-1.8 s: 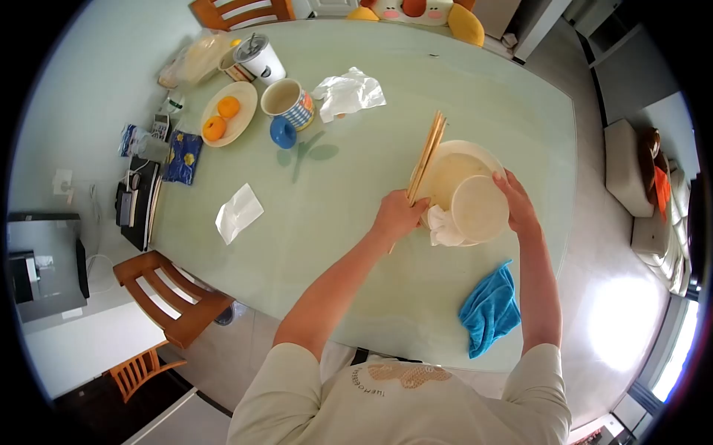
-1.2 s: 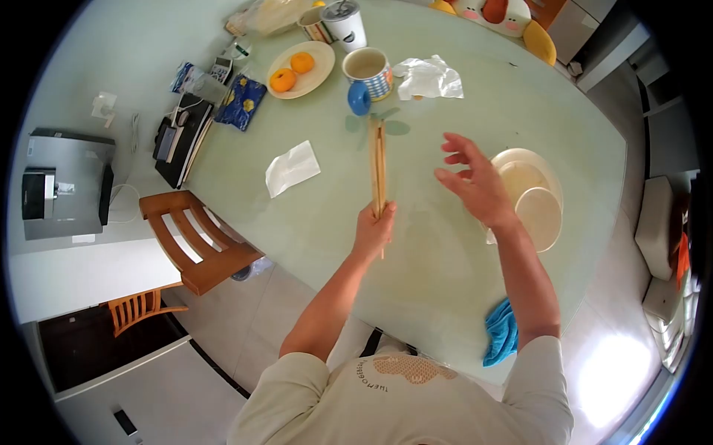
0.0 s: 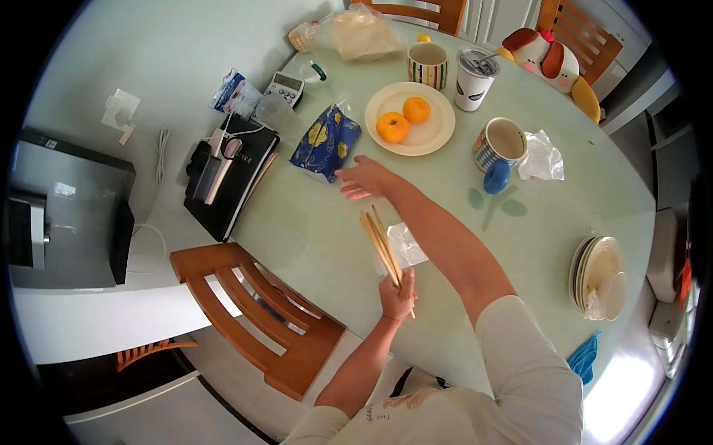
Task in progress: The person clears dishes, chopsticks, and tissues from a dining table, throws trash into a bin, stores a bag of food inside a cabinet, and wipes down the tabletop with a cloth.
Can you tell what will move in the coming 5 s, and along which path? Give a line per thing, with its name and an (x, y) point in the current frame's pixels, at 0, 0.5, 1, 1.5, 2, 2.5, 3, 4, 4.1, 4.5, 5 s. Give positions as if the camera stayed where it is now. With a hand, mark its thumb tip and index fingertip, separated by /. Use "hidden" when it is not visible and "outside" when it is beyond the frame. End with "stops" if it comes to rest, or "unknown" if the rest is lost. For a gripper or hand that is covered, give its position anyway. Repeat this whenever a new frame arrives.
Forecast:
stack of plates with bowl: (598, 278) (598, 278) (598, 278) (598, 278) (598, 278) (598, 278) (598, 278) (599, 277) (598, 277) (571, 272) (407, 203)
bunch of wooden chopsticks: (384, 251) (386, 253) (387, 253) (385, 253) (386, 249) (387, 249) (386, 251) (582, 238) (581, 235) (531, 233) (313, 190)
blue floral tissue pack: (325, 142) (315, 120) stops
plate with two oranges: (410, 118) (410, 118) (395, 114) (372, 104) stops
checkered mug with blue handle: (499, 149) (499, 149) (499, 149) (499, 149) (506, 149) (458, 135) (441, 120) stops
left hand: (411, 270)/(409, 284) (412, 271)/(410, 285) (414, 273)/(412, 287) (413, 272)/(411, 285) (412, 270)/(410, 280) (413, 270)/(410, 283) (413, 269)/(411, 282) (590, 257)/(579, 268) (587, 257)/(578, 268) (547, 254)/(540, 268) (347, 196)/(351, 203)
right hand: (337, 174)/(352, 161) (348, 153)/(355, 139) (414, 140)/(421, 132) (432, 157)/(443, 142) (508, 175)/(524, 176) (461, 155)/(472, 160) (449, 162)/(471, 152) (625, 279)/(610, 273) (627, 278)/(611, 272) (609, 268)/(591, 261) (451, 179)/(436, 174)

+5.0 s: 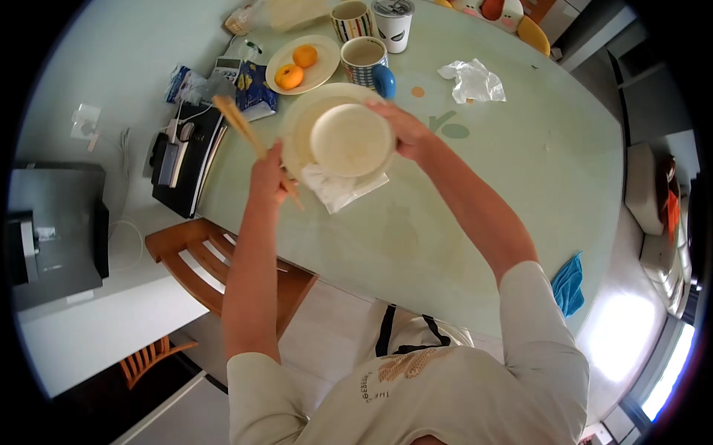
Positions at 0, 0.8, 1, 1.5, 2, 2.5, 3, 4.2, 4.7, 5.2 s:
stack of plates with bowl: (339, 137) (290, 147) stops
bunch of wooden chopsticks: (252, 142) (228, 163) (227, 163) (212, 161) (240, 136) (277, 121) (284, 123) (287, 131) stops
flat white tissue: (351, 194) (351, 194) (351, 194) (345, 192) (367, 139) (388, 170) (385, 173) (377, 171) stops
crumpled white tissue: (474, 81) (474, 81) (474, 81) (474, 81) (474, 81) (474, 81) (474, 81) (473, 78) (534, 47) (523, 70)
left hand: (282, 141)/(289, 149) (243, 157)/(255, 159) (241, 155)/(254, 156) (234, 167)/(241, 178) (250, 167)/(242, 182) (322, 142)/(334, 173) (276, 157)/(259, 145) (448, 165)/(443, 141) stops
right hand: (367, 101)/(359, 105) (295, 115)/(310, 114) (294, 112)/(309, 112) (364, 197)/(354, 180) (386, 156)/(383, 133) (364, 151)/(350, 140) (411, 166)/(414, 156) (483, 94)/(490, 75) (547, 60)/(543, 51) (536, 74)/(533, 71)

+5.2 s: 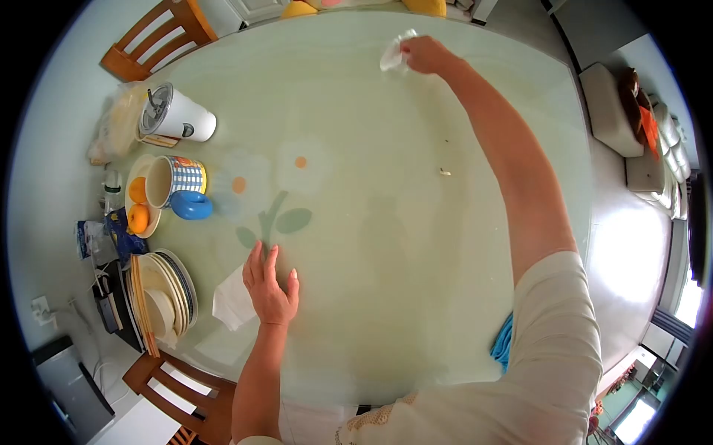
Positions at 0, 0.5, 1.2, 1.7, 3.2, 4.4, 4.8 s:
crumpled white tissue: (396, 52) (449, 116) (437, 172) (333, 131) (412, 183) (483, 201) (492, 278)
right hand: (407, 53)/(404, 50) (461, 123)/(450, 115) (447, 180)/(437, 168) (319, 133)/(314, 125) (403, 187)/(395, 179) (493, 201)/(477, 196) (499, 278)/(488, 272)

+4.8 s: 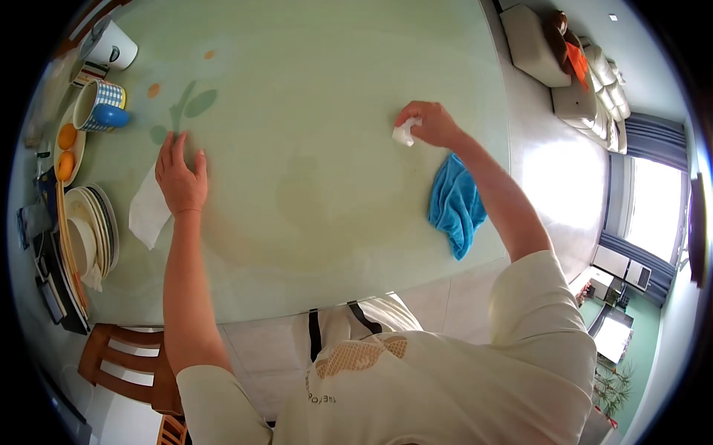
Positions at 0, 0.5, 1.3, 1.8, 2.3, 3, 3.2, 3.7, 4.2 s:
flat white tissue: (148, 209) (148, 209) (151, 204) (156, 203) (167, 190) (209, 205) (218, 206) (224, 197) (214, 221)
crumpled white tissue: (405, 131) (404, 174) (144, 190) (169, 187) (197, 185) (261, 160) (266, 160) (257, 175) (257, 175)
left hand: (197, 152)/(183, 133) (193, 189)/(172, 174) (165, 233)/(139, 232) (147, 236)/(128, 247) (152, 224)/(151, 228) (193, 219)/(177, 217) (202, 221)/(196, 224) (219, 226)/(209, 222) (200, 235)/(194, 226)
right hand: (413, 128)/(400, 123) (403, 176)/(401, 165) (149, 202)/(143, 192) (146, 196)/(144, 187) (200, 181)/(198, 170) (266, 161)/(260, 149) (272, 157)/(263, 148) (263, 180)/(248, 156) (231, 227)/(218, 215)

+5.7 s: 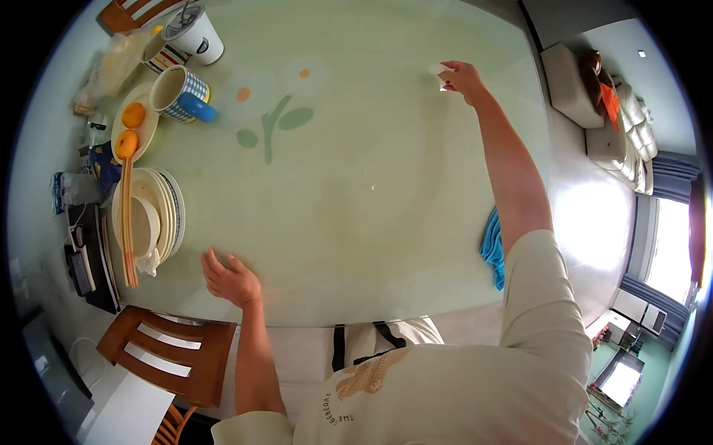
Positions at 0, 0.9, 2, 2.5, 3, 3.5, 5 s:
flat white tissue: (444, 81) (362, 160) (374, 206) (455, 206) (447, 219) hidden (307, 383)
left hand: (230, 256)/(209, 251) (230, 257)/(209, 251) (231, 257)/(210, 251) (231, 259)/(210, 253) (252, 270)/(231, 262) (251, 270)/(229, 262) (335, 408)/(321, 401)
right hand: (441, 74)/(438, 68) (359, 163)/(361, 157) (381, 209)/(370, 209) (451, 212)/(448, 202) (448, 224)/(442, 212) (395, 223)/(393, 220) (301, 386)/(296, 378)

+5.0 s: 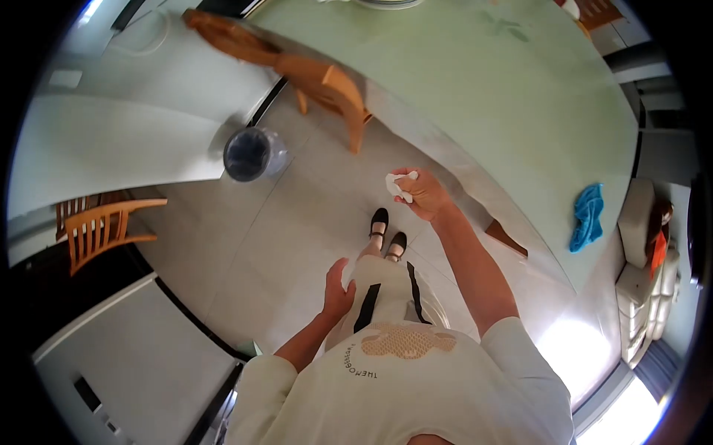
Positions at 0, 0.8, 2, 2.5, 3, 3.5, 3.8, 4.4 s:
flat white tissue: (400, 186) (237, 157) hidden hidden hidden hidden hidden hidden
blue cleaning cloth: (587, 217) (587, 217) (587, 217) (587, 201) (598, 233) (615, 178) (609, 136) (609, 90)
left hand: (351, 281)/(344, 260) (247, 300)/(239, 287) (385, 192)/(388, 169) (490, 124)/(490, 101) (498, 117)/(498, 94) (508, 114)/(508, 91) stops
right hand: (395, 180)/(388, 175) (227, 156)/(233, 153) (527, 214)/(539, 208) (581, 198)/(593, 195) (598, 220)/(607, 227) (622, 182)/(630, 178) (611, 140)/(617, 132) (609, 89)/(613, 83)

